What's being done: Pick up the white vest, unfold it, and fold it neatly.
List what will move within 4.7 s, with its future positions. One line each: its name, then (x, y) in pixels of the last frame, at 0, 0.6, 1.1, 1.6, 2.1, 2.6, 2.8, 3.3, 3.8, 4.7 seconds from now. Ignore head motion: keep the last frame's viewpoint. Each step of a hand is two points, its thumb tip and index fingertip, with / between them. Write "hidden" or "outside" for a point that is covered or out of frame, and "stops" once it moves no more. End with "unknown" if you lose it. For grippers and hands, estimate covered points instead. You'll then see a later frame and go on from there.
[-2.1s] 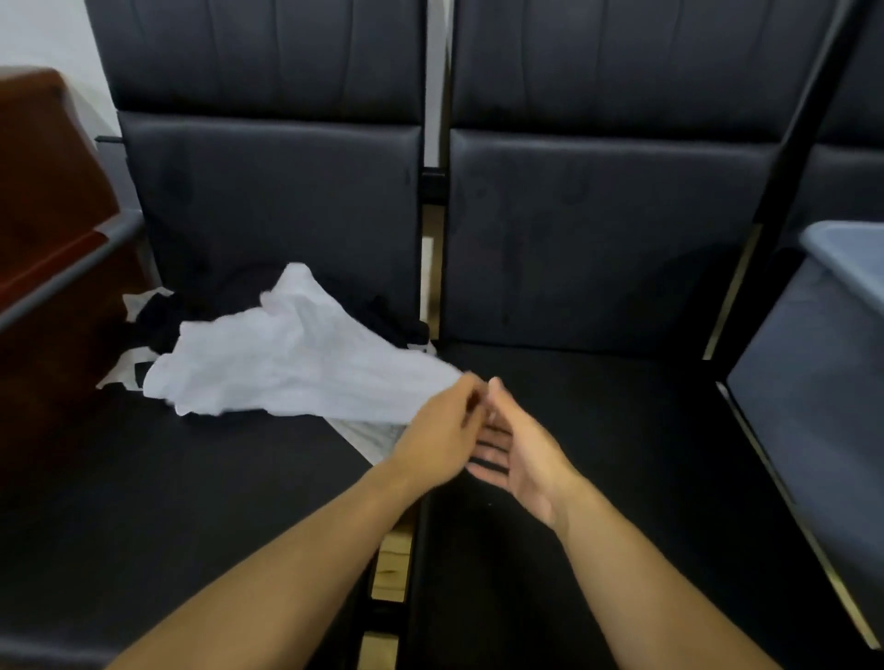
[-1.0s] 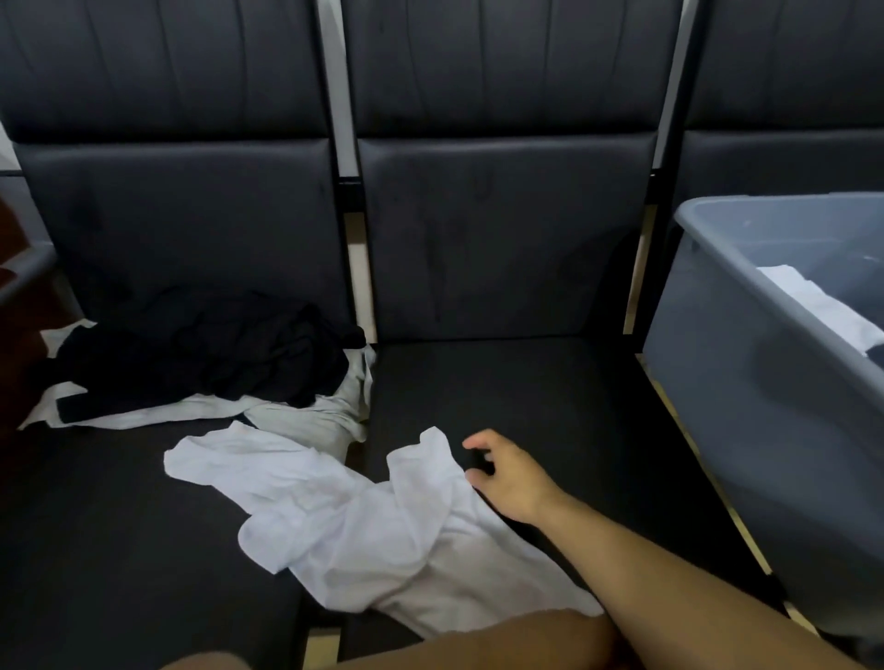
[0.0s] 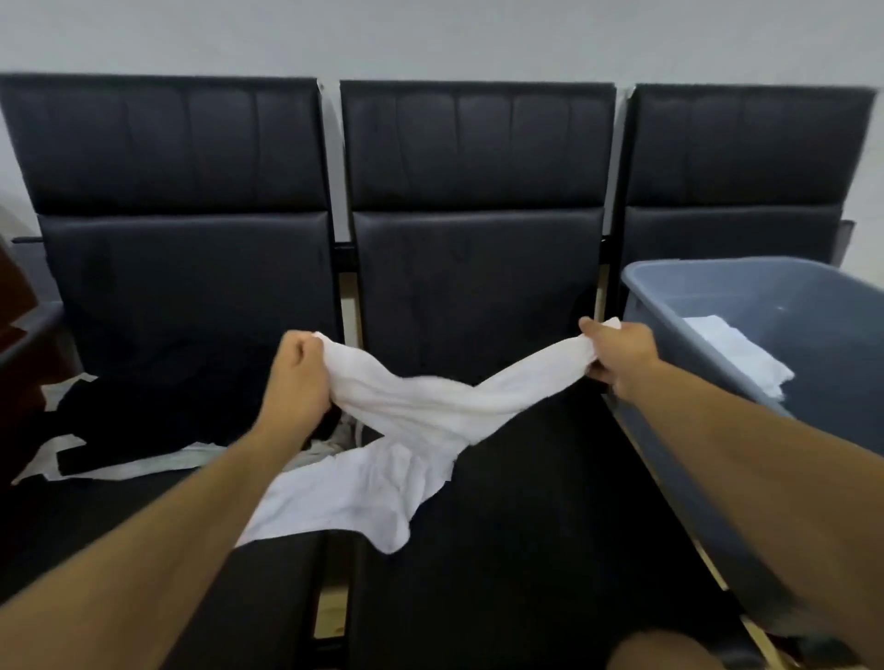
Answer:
white vest: (421, 435) (467, 280) (469, 225) (498, 165) (455, 430) (451, 555) (447, 550) (429, 539) (429, 544) (457, 547)
left hand: (311, 337)/(325, 347) (143, 105)/(154, 110) outside outside (152, 117)/(170, 144) (317, 469)/(310, 423) (315, 520)/(324, 469) (347, 574)/(301, 586) (425, 581)/(433, 609) (226, 553)/(230, 569)
right hand: (581, 324)/(590, 333) (764, 111)/(738, 133) (840, 37)/(825, 65) outside (710, 212)/(703, 234) (611, 522)/(631, 561) (612, 568)/(646, 599) (489, 515)/(496, 488) (482, 494)/(482, 493) (718, 446)/(718, 444)

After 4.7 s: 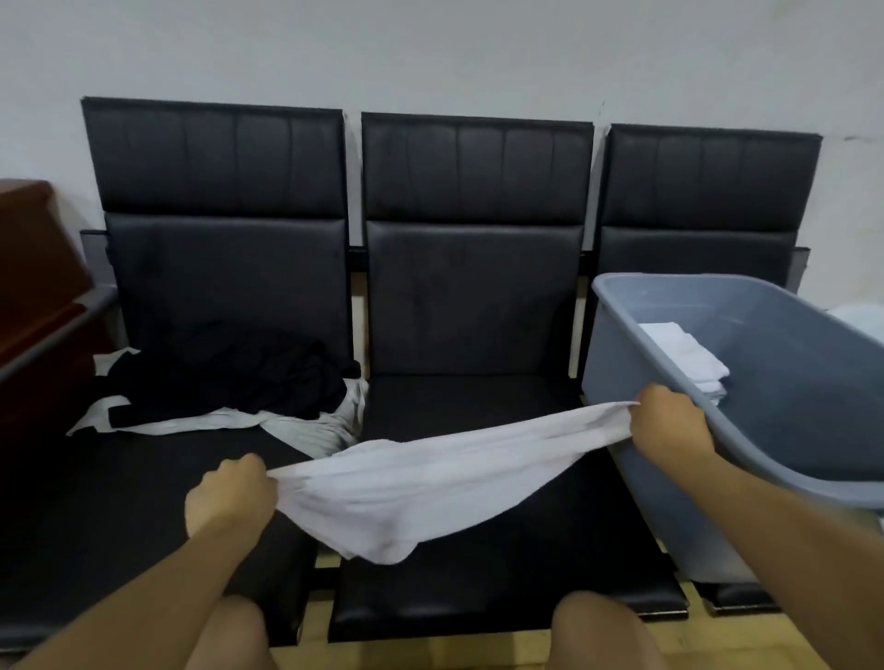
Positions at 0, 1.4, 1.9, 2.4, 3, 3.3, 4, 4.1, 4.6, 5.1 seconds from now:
white vest: (435, 483) (400, 484) (408, 491) (434, 289) (448, 316) (449, 478) (450, 534) (453, 533) (458, 453) (467, 455)
left hand: (254, 478)/(256, 490) (241, 394)/(241, 401) (212, 489)/(225, 488) (273, 184)/(276, 153) (263, 286)/(298, 292) (263, 457)/(288, 467) (235, 539)/(236, 543) (259, 506)/(259, 509) (337, 355)/(348, 366) (380, 355)/(378, 373)
right hand: (649, 416)/(651, 417) (586, 455)/(579, 442) (614, 419)/(601, 441) (574, 168)/(561, 141) (633, 277)/(594, 275) (625, 446)/(607, 443) (612, 566)/(634, 585) (599, 520)/(623, 548) (604, 367)/(593, 372) (574, 369)/(578, 384)

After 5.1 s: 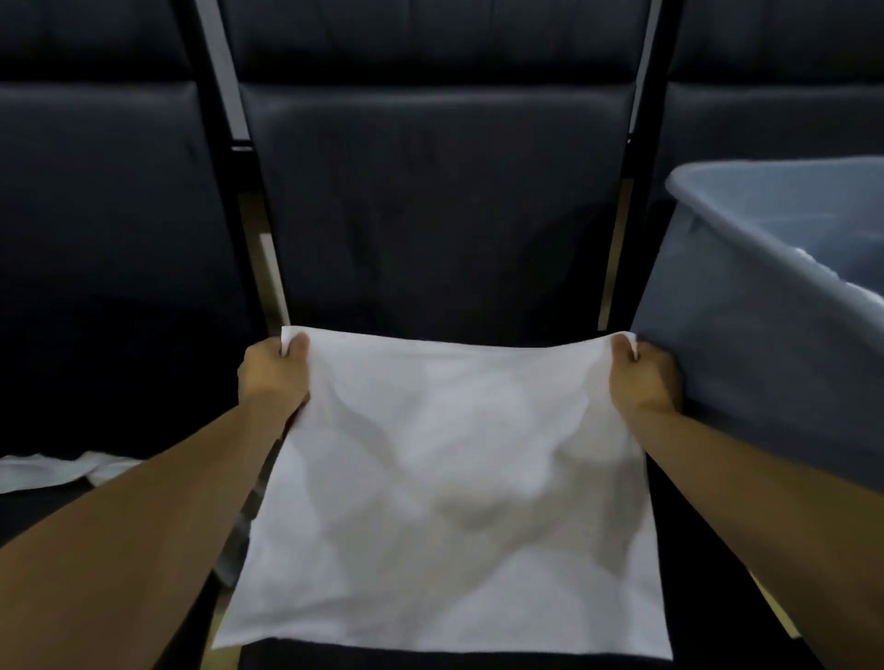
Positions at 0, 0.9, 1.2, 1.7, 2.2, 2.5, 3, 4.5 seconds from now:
white vest: (456, 490) (446, 509) (465, 539) (445, 571) (452, 589) (451, 588) (439, 584) (444, 583)
left hand: (297, 332)/(299, 362) (479, 516)/(410, 465) (451, 542)/(428, 455) (409, 525)/(415, 449) (333, 542)/(290, 562) (328, 542)/(310, 569) (282, 487)/(291, 470) (399, 631)/(402, 542)
right hand: (624, 334)/(627, 354) (466, 447)/(457, 406) (497, 492)/(511, 446) (480, 552)/(537, 518) (541, 514)/(598, 524) (545, 516)/(585, 506) (581, 456)/(577, 449) (474, 575)/(477, 521)

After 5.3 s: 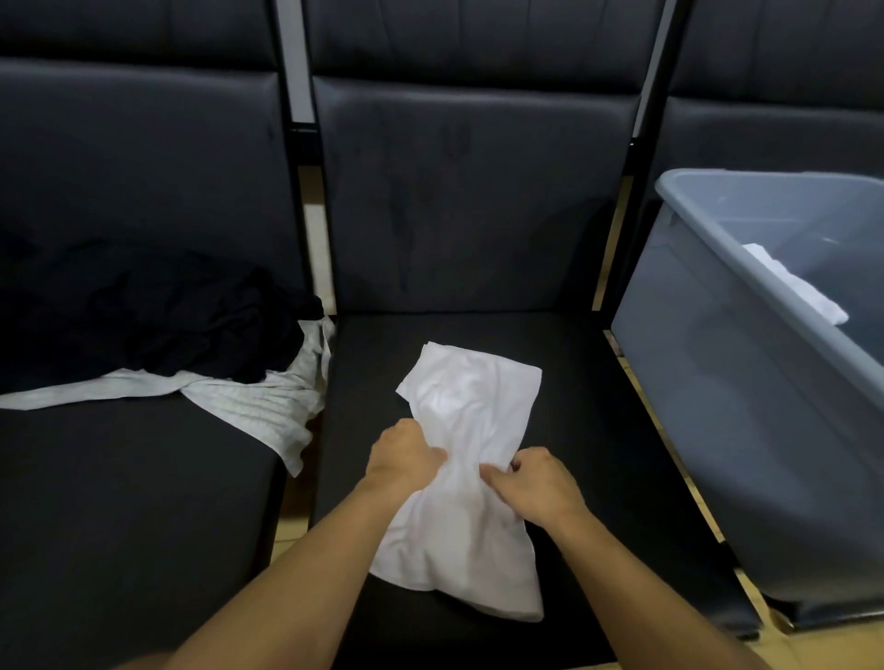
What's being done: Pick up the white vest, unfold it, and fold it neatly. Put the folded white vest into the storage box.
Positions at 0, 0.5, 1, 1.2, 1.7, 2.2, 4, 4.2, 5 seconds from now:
white vest: (464, 477) (472, 435) (466, 444) (464, 472) (456, 475) (450, 482) (766, 296) stops
left hand: (439, 449)/(422, 455) (426, 382)/(426, 370) (410, 387)/(391, 367) (412, 426)/(389, 408) (462, 453)/(447, 406) (415, 428)/(364, 414) (782, 221)/(762, 212) (833, 170)/(837, 160) (254, 333)/(262, 354)
right hand: (481, 465)/(509, 488) (520, 396)/(520, 407) (510, 403)/(536, 374) (503, 442)/(532, 415) (474, 451)/(476, 410) (473, 479)/(517, 462) (818, 258)/(820, 257) (870, 192)/(856, 188) (315, 348)/(303, 352)

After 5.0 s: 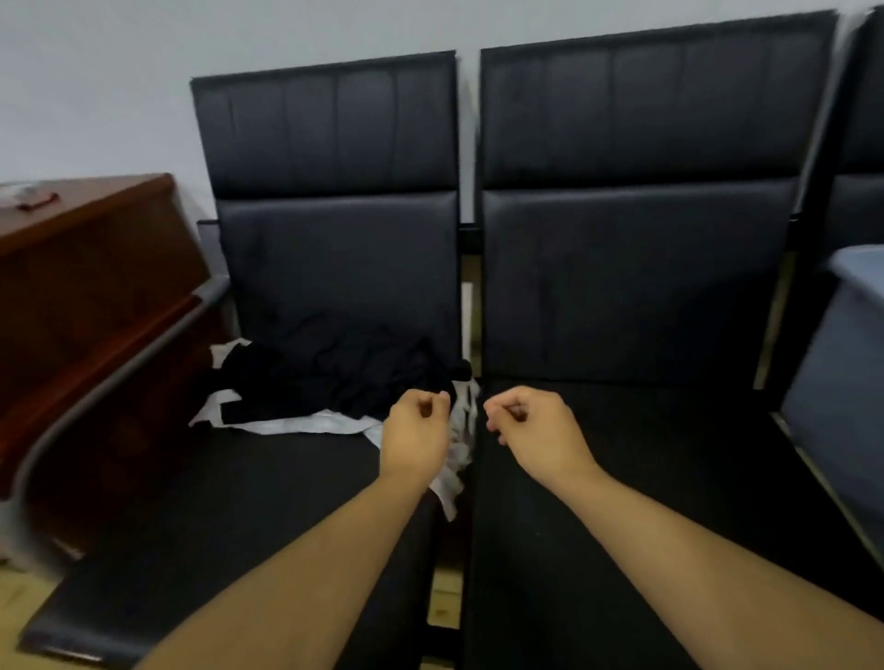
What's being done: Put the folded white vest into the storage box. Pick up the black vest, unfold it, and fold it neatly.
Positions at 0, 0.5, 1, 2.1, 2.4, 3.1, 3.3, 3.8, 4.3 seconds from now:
black vest: (338, 366) (351, 371) (374, 373) (594, 305) (601, 315) (790, 374) (744, 327) (730, 344) (750, 385)
left hand: (442, 390)/(445, 407) (403, 365)/(379, 359) (373, 311)/(374, 310) (545, 80)/(549, 93) (559, 116)/(562, 126) (747, 393)/(686, 292) (707, 488)/(653, 397) (595, 377)/(618, 400) (501, 306)/(503, 346)
right hand: (493, 406)/(484, 409) (449, 430)/(441, 433) (466, 394)/(460, 395) outside outside outside outside outside outside

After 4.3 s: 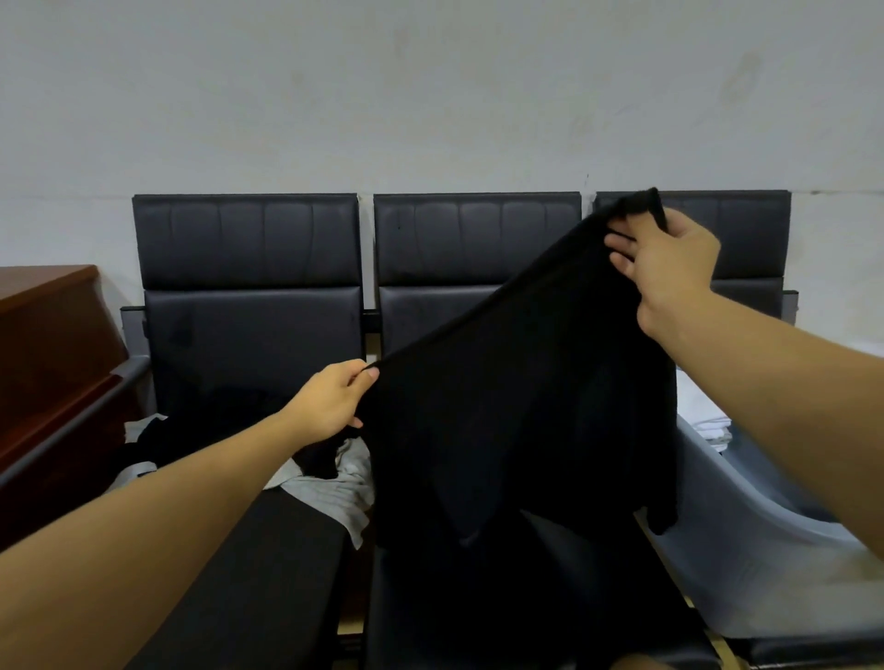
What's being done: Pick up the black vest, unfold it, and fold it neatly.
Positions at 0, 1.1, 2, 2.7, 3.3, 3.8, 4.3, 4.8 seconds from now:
black vest: (525, 407) (483, 422) (485, 486) (478, 529) (471, 262) (483, 449) (466, 636) (482, 558)
left hand: (375, 368)/(378, 391) (421, 306)/(420, 315) (362, 446)/(365, 463) (378, 460)/(375, 471) (321, 137)/(323, 159) (380, 391)/(344, 403) (380, 578)/(376, 580) (401, 461)/(380, 474)
right hand: (630, 203)/(619, 208) (560, 188)/(547, 160) (609, 368)/(617, 375) (580, 436)/(581, 440) (647, 85)/(635, 81) (591, 380)/(622, 372) (623, 558)/(636, 562) (554, 452)/(578, 468)

